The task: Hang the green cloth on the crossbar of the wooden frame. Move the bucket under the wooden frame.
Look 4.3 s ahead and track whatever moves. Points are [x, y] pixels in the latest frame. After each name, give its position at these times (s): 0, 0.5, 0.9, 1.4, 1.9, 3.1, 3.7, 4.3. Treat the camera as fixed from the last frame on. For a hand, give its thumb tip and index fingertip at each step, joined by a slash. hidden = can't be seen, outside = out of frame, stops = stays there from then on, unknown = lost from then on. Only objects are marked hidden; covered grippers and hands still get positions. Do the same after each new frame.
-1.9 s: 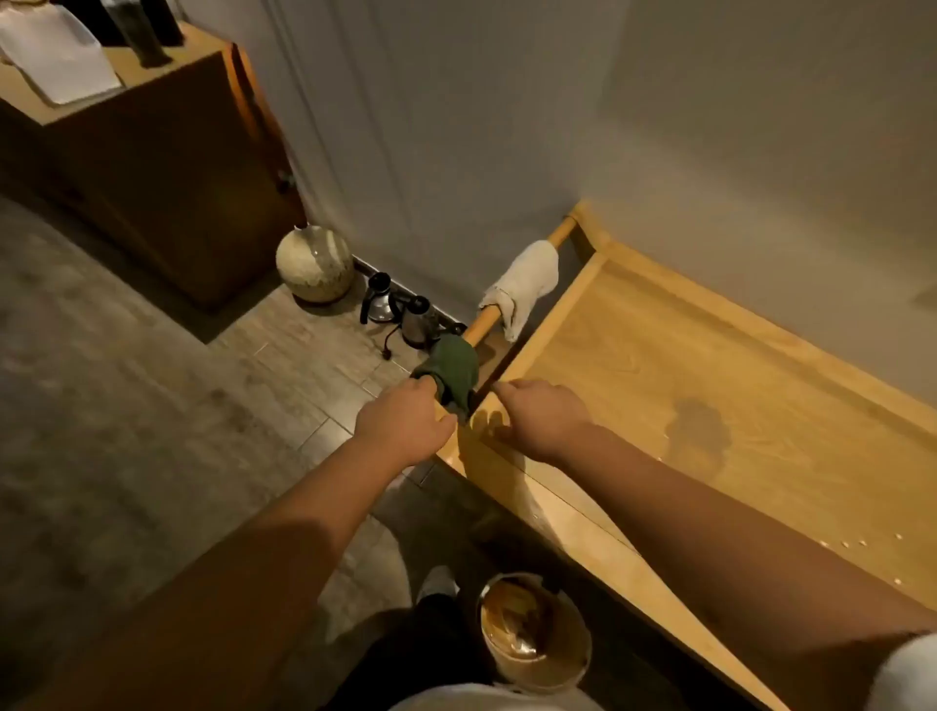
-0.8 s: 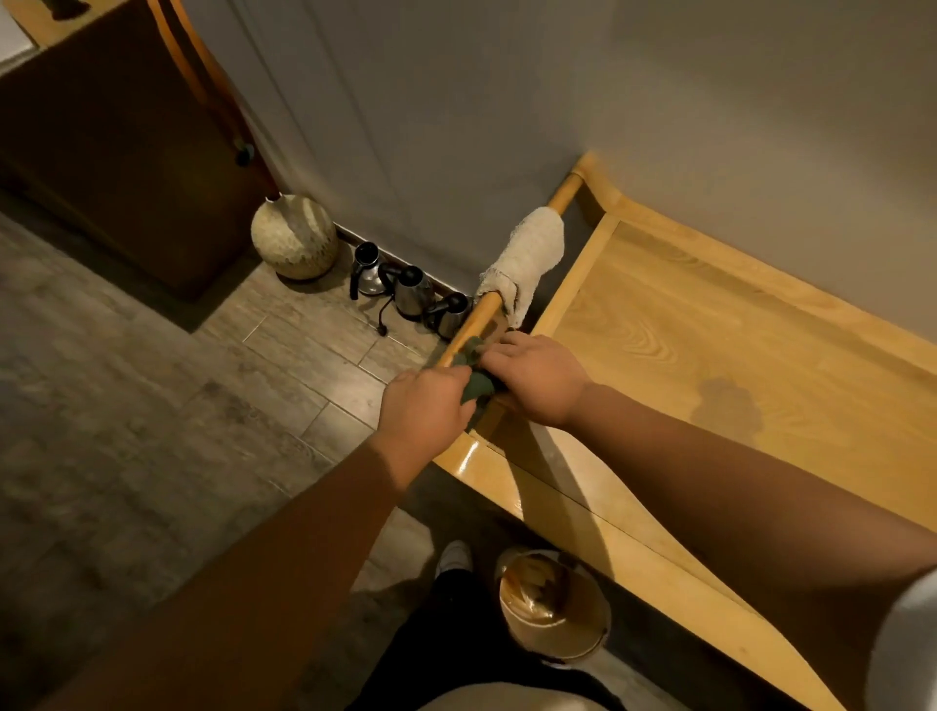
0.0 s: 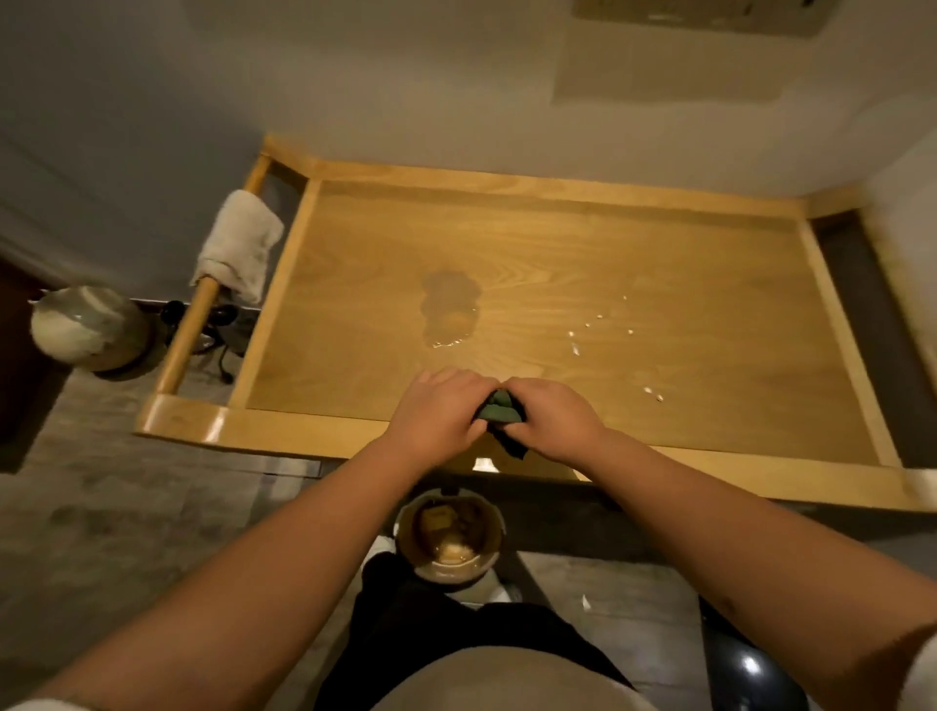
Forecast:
green cloth: [502, 415] [520, 404] [525, 417] stops
beige plastic bucket: [451, 537] [451, 537] [451, 537] [451, 537] [451, 537] [456, 535] [469, 555] [482, 543]
left hand: [487, 418]/[500, 382] [500, 461]/[512, 426] [488, 502]/[488, 432] [409, 587]/[419, 515] [426, 578]/[427, 535] [413, 547]/[387, 526] [468, 603]/[454, 601] [472, 572]/[457, 573]
right hand: [502, 424]/[500, 401] [546, 462]/[530, 420] [519, 514]/[522, 439] [466, 606]/[483, 543] [473, 580]/[485, 547] [503, 552]/[503, 544] [520, 607]/[524, 594] [554, 554]/[581, 541]

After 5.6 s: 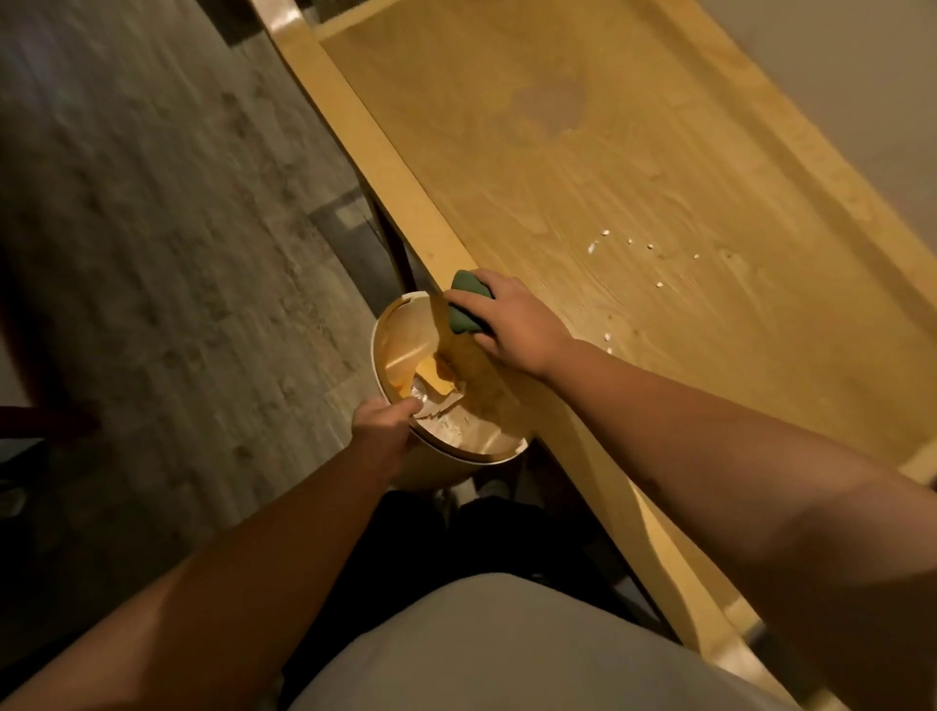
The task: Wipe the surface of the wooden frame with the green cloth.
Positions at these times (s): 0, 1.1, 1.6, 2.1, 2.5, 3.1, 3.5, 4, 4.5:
green cloth: [467, 301] [619, 335] [496, 386] [538, 344] [733, 215] [657, 263] [557, 324] [476, 371] [483, 380]
beige plastic bucket: [439, 393] [475, 415] [460, 418] [472, 405] [473, 396] [474, 397] [470, 397] [456, 399] [458, 391]
left hand: [424, 406]/[413, 406] [453, 429]/[439, 425] [447, 424]/[426, 424] [453, 414]/[437, 415] [460, 402]/[446, 400] [464, 399]/[448, 400] [459, 403]/[445, 400] [452, 404]/[437, 400] [459, 395]/[436, 397]
right hand: [476, 334]/[449, 287] [604, 371]/[626, 316] [510, 429]/[492, 372] [556, 363]/[545, 321] [750, 242]/[741, 193] [655, 301]/[661, 245] [563, 365]/[554, 310] [497, 405]/[476, 359] [494, 390]/[477, 364]

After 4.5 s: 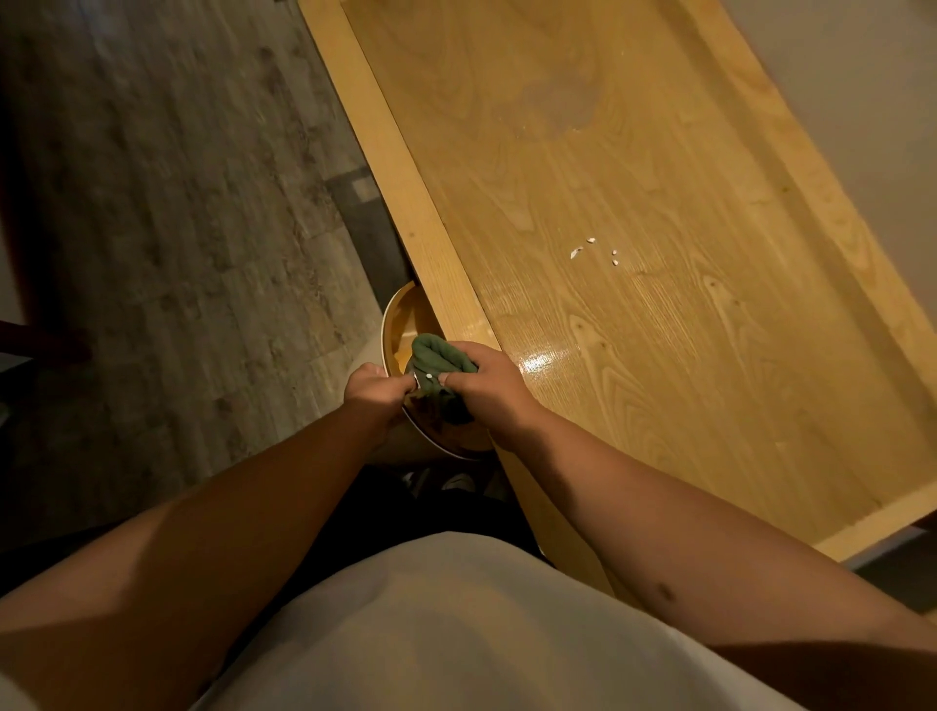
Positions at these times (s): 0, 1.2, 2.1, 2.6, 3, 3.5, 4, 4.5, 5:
green cloth: [439, 369] [582, 230] [431, 319] [419, 334] [380, 295] [361, 294] [477, 116] [624, 68] [514, 99]
beige plastic bucket: [417, 377] [422, 364] [407, 361] [403, 358] [376, 324] [339, 273] [357, 236] stops
left hand: [418, 381]/[395, 379] [414, 360]/[402, 358] [399, 373]/[384, 369] [385, 356]/[364, 357] [358, 323]/[343, 317] [332, 271]/[325, 267] [344, 234]/[329, 230] [353, 226]/[328, 229] [351, 220]/[334, 226]
right hand: [446, 381]/[436, 352] [586, 266]/[590, 222] [435, 325]/[430, 303] [441, 351]/[423, 330] [382, 289]/[395, 291] [364, 293]/[376, 292] [485, 116]/[491, 110] [621, 115]/[621, 73] [526, 149]/[512, 96]

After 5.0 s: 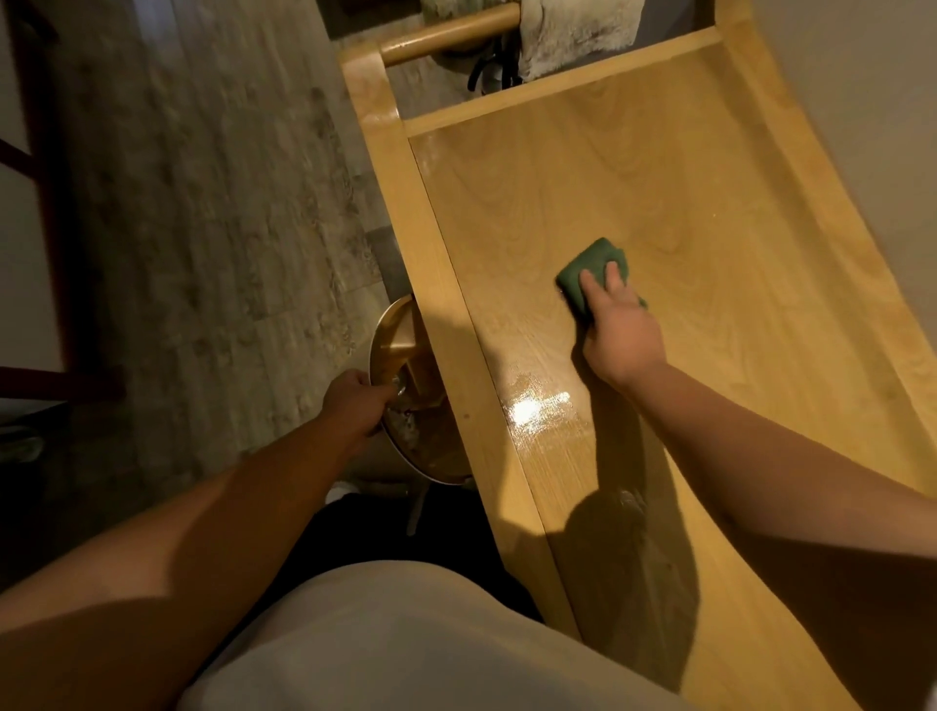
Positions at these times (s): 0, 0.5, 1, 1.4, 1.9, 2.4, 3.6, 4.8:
green cloth: [591, 274] [451, 353] [391, 416] [475, 339] [728, 159] [654, 200] [382, 342] [556, 187]
beige plastic bucket: [410, 396] [407, 398] [385, 381] [400, 384] [402, 382] [401, 369] [361, 345] [328, 257]
left hand: [402, 384]/[383, 386] [401, 386]/[385, 385] [383, 379]/[365, 378] [390, 371]/[371, 374] [394, 368]/[369, 368] [386, 366]/[374, 359] [343, 331]/[333, 332] [300, 243]/[281, 250]
right hand: [599, 330]/[590, 269] [468, 397]/[439, 351] [391, 425]/[388, 407] [492, 344]/[481, 314] [747, 181]/[745, 130] [646, 251]/[649, 196] [394, 357]/[378, 330] [549, 245]/[559, 184]

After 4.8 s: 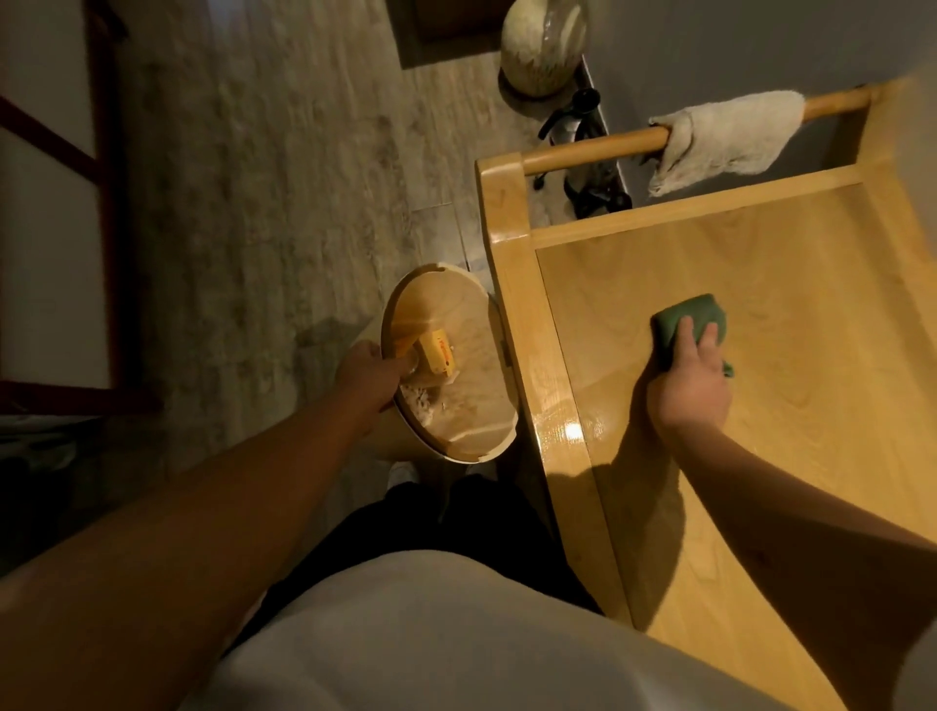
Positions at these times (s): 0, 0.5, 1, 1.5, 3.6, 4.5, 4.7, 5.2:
green cloth: [688, 325] [446, 418] [732, 239] [646, 244] [513, 625] [495, 583] [480, 588] [432, 679]
beige plastic bucket: [444, 367] [436, 365] [444, 357] [449, 345] [491, 512] [453, 524] stops
left hand: [418, 351]/[396, 355] [419, 365]/[400, 362] [421, 340]/[393, 334] [413, 332]/[392, 326] [458, 530]/[460, 518] [443, 523]/[449, 515] [469, 536]/[473, 535] [410, 585]/[476, 554]
right hand: [673, 382]/[690, 321] [453, 424]/[442, 387] [746, 273]/[751, 222] [636, 296]/[644, 240] [509, 634]/[528, 617] [496, 590]/[505, 575] [502, 600]/[490, 594] [439, 691]/[436, 652]

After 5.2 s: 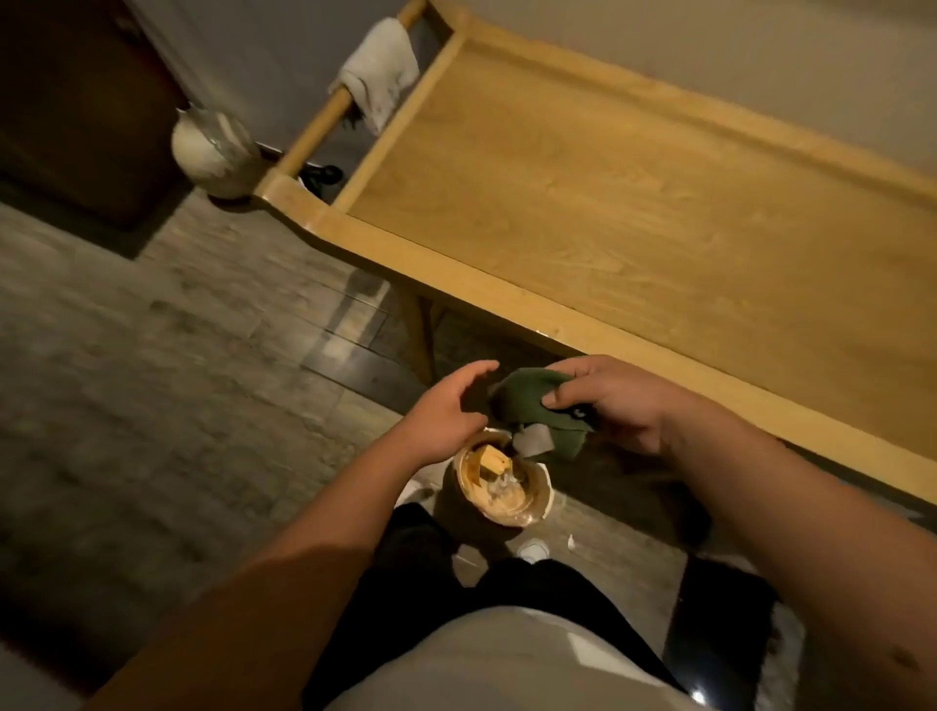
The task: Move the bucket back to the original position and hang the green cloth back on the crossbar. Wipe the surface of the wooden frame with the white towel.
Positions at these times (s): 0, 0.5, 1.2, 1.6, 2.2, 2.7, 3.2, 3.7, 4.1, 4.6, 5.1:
green cloth: [539, 410] [371, 323] [312, 205] [327, 172] [340, 200] [351, 188] [329, 196] [324, 202] stops
white towel: [378, 70] [378, 70] [378, 70] [378, 70] [378, 70] [378, 70] [378, 70] [383, 86] [380, 90] [371, 71] [389, 128]
left hand: [484, 420]/[497, 361] [290, 354]/[297, 339] [215, 160]/[212, 141] [254, 110]/[254, 93] [283, 140]/[288, 139] [302, 133]/[312, 128] [304, 114]/[316, 115] [369, 27]/[379, 19] [365, 41]/[363, 41] [333, 14]/[338, 12] [350, 68]/[347, 64]
right hand: [544, 401]/[524, 396] [377, 263]/[368, 257] [338, 170]/[337, 165] [352, 146]/[352, 139] [352, 161]/[374, 154] [311, 142]/[348, 153] [331, 130]/[341, 154] [394, 38]/[405, 41] [397, 45]/[405, 50] [404, 67]/[393, 41] [431, 102]/[428, 81]

